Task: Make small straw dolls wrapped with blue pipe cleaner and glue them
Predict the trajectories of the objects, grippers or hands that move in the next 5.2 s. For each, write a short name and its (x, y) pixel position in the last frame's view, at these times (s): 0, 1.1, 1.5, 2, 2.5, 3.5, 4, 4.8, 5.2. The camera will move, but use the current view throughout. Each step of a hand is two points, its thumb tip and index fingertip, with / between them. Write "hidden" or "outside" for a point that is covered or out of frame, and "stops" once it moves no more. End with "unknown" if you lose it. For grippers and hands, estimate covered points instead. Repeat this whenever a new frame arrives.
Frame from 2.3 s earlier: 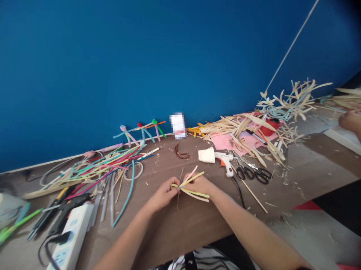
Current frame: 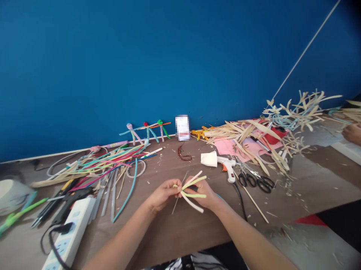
pale straw doll with looped head: (186, 192) (187, 198) (186, 197) (186, 194) (183, 200) (180, 184) (181, 187) (183, 191) (184, 199)
light blue pipe cleaner: hidden hidden hidden hidden (185, 195) (178, 185) (222, 195) (245, 206) (222, 208)
left hand: (183, 188)/(181, 191) (184, 197)/(183, 199) (185, 196)/(182, 199) (184, 193)/(180, 196) (179, 198)/(181, 200) (175, 185)/(177, 186) (178, 189)/(178, 191) (180, 192)/(180, 193) (181, 199)/(182, 200)
right hand: (183, 190)/(183, 192) (186, 197)/(186, 197) (185, 197)/(187, 195) (186, 194)/(186, 194) (187, 196)/(186, 198) (186, 192)/(178, 188) (192, 200)/(182, 191) (196, 198)/(183, 194) (192, 196)/(187, 198)

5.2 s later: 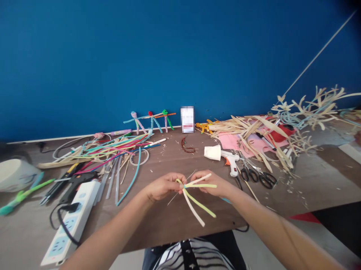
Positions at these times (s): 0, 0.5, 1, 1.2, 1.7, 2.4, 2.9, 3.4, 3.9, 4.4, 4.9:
light blue pipe cleaner: (225, 200) (237, 202) (250, 204) (249, 206) (196, 183) (237, 201) (230, 200) (237, 206) (236, 206) (234, 204) (232, 202)
left hand: (185, 188)/(185, 189) (187, 187)/(186, 188) (188, 187)/(188, 188) (187, 188)/(188, 189) (185, 190)/(186, 189) (187, 190)/(186, 188) (185, 188)/(185, 189) (185, 188)/(186, 185) (184, 185)/(185, 181) (184, 182)/(184, 182) (185, 183)/(183, 185)
right hand: (195, 186)/(190, 188) (192, 184)/(189, 182) (188, 187)/(190, 186) (187, 188)/(190, 187) (189, 187)/(190, 187) (189, 186)/(188, 185) (188, 186)/(188, 187) (189, 184)/(188, 184) stops

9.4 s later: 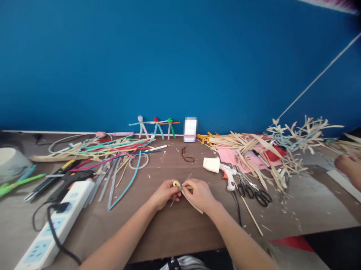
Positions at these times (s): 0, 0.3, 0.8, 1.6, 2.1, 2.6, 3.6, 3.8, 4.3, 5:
pale straw doll with looped head: (182, 190) (182, 177) (182, 175) (182, 186) (184, 186) (183, 186) (180, 184) (177, 182) (179, 182) (182, 188)
light blue pipe cleaner: hidden (228, 200) (216, 186) (220, 191) (212, 192) (187, 182) (221, 200) (218, 194) (209, 191) (214, 195)
left hand: (183, 187)/(181, 190) (185, 176)/(183, 178) (181, 175)/(180, 175) (181, 183)/(179, 183) (185, 185)/(183, 185) (182, 185)/(182, 185) (179, 181)/(178, 182) (176, 180)/(174, 180) (179, 181)/(177, 182) (181, 184)/(179, 185)
right hand: (185, 188)/(183, 189) (185, 176)/(184, 178) (192, 177)/(188, 177) (186, 182)/(185, 182) (188, 181)/(187, 186) (191, 184)/(187, 187) (189, 186)/(181, 182) (194, 184)/(189, 177) (184, 195)/(182, 199) (188, 189)/(184, 190)

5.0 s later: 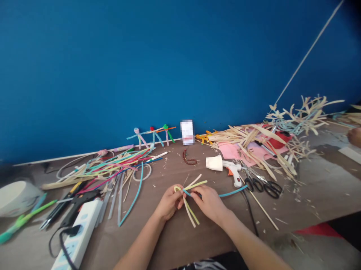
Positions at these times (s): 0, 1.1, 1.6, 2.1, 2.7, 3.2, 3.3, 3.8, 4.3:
pale straw doll with looped head: (186, 194) (190, 201) (190, 200) (185, 196) (186, 195) stops
light blue pipe cleaner: (219, 196) (244, 197) (231, 194) (228, 202) (199, 197) (228, 203) (229, 204) (239, 208) (244, 209)
left hand: (185, 189)/(184, 191) (192, 200)/(190, 202) (190, 197)/(190, 201) (186, 192)/(185, 196) (186, 194)/(184, 194) (189, 195)/(187, 196) (189, 195)/(187, 196) (188, 196)/(187, 198) (186, 197)/(187, 194)
right hand: (193, 193)/(189, 194) (196, 194)/(198, 196) (196, 190)/(195, 193) (195, 201)/(193, 206) (198, 194)/(190, 185) (189, 194)/(188, 197) (190, 195)/(189, 196) (191, 198)/(191, 201) (190, 199)/(189, 203)

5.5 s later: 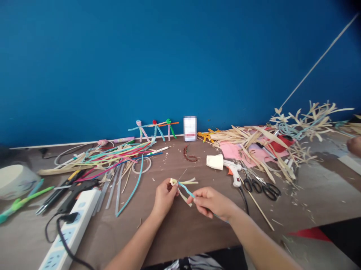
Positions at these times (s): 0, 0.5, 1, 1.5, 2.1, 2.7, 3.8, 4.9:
pale straw doll with looped head: (179, 187) (179, 187) (176, 183) (147, 170) (180, 182) (182, 184) (172, 186) (172, 194)
light blue pipe cleaner: (197, 202) (194, 208) (206, 179) (230, 173) (197, 176) (197, 176) (204, 190) (207, 175)
left hand: (180, 184)/(179, 185) (180, 183)/(178, 184) (177, 180)/(176, 180) (149, 170)/(148, 168) (176, 177)/(182, 178) (185, 180)/(186, 179) (176, 181)/(176, 179) (178, 189)/(175, 195)
right hand: (193, 198)/(190, 204) (197, 205)/(196, 212) (206, 179)/(205, 185) (221, 169)/(218, 174) (190, 182)/(185, 184) (189, 186)/(186, 191) (198, 176)/(199, 176) (221, 162)/(218, 162)

